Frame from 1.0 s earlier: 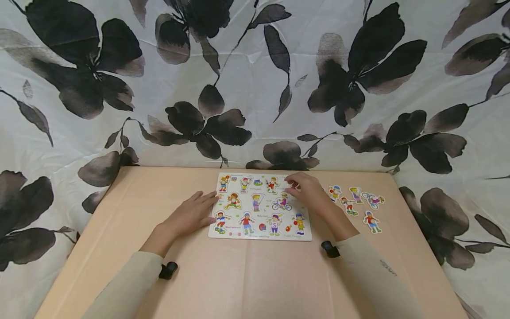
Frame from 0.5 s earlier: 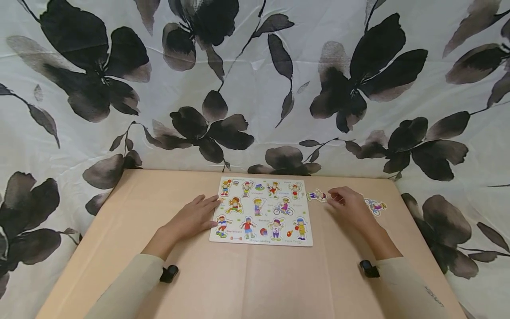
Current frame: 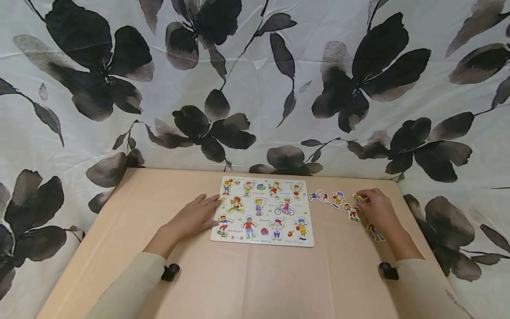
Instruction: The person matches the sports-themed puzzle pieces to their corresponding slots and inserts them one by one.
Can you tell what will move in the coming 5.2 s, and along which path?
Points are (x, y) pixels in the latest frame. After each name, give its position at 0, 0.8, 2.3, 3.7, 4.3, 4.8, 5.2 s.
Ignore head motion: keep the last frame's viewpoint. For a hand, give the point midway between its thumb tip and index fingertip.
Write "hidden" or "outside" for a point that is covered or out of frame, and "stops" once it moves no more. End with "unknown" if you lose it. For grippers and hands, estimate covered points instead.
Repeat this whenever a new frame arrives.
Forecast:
puzzle piece of blond child in purple top: (359, 198) (359, 200) (288, 200) (260, 205) stops
right hand: (357, 200) (360, 202) (288, 200) (255, 208) (268, 206) (298, 203) (328, 203)

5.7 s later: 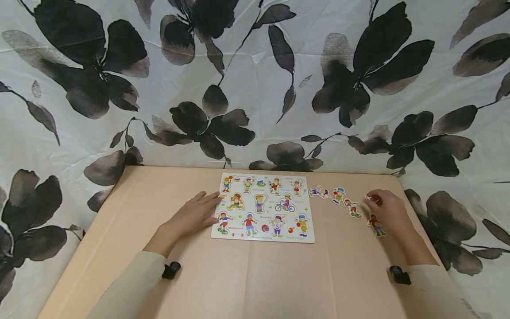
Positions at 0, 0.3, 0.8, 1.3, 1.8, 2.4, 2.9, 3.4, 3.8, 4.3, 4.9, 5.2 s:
puzzle piece of child on bicycle: (375, 200) (376, 202) (377, 202) (374, 201) (358, 195) (320, 193) (295, 198) (285, 203) stops
right hand: (366, 200) (378, 203) (379, 203) (379, 201) (360, 195) (322, 193) (296, 197) (285, 203) (282, 205) (282, 206) (289, 202) (301, 202)

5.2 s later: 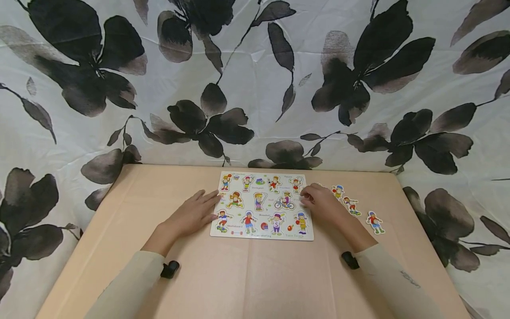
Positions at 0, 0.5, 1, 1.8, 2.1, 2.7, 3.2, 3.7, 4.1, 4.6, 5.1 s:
puzzle piece of skateboarder in green shorts: (352, 206) (352, 206) (352, 206) (349, 205) (347, 206) (318, 204) (288, 207) (258, 210) (237, 216) (223, 223) (221, 224)
right hand: (300, 199) (325, 202) (349, 204) (351, 205) (349, 205) (318, 203) (285, 206) (254, 208) (233, 213) (220, 219) (219, 220)

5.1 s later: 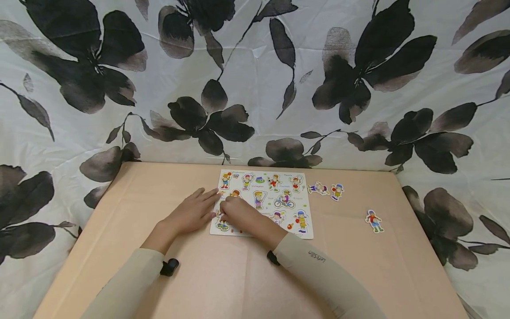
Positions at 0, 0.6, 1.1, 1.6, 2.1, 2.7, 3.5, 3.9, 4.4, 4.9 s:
puzzle piece of skater in red shirt and blue pants: (375, 221) (375, 221) (375, 221) (375, 221) (375, 221) (374, 220) (374, 220) (368, 218) (342, 211) (310, 208)
right hand: (220, 217) (221, 218) (248, 208) (281, 206) (311, 203) (353, 211) (375, 223) (368, 220) (342, 212) (309, 209)

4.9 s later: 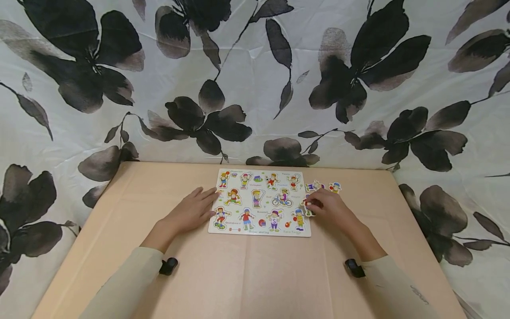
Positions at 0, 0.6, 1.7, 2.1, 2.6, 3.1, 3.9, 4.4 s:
puzzle piece of skater in red shirt and blue pants: (308, 206) (269, 211) (247, 219) stops
right hand: (307, 207) (265, 212) (241, 221) (249, 216) (285, 205) (314, 188) stops

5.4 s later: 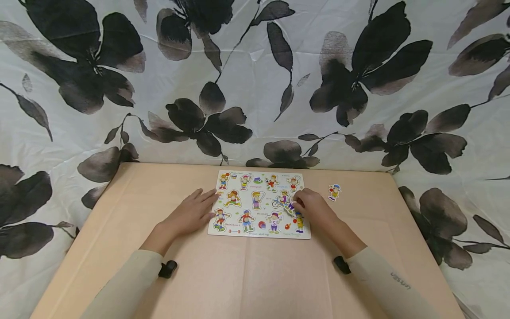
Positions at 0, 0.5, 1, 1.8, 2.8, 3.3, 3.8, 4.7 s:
puzzle piece of child in white top and purple pants: (292, 207) (275, 224) stops
puzzle piece of child in yellow with blue cap: (334, 192) (334, 192) (334, 192) (334, 192) (334, 192) (334, 195) (333, 195) (315, 206)
right hand: (292, 205) (275, 223) (269, 228) (278, 216) (334, 193) (335, 195) (334, 195) (316, 204)

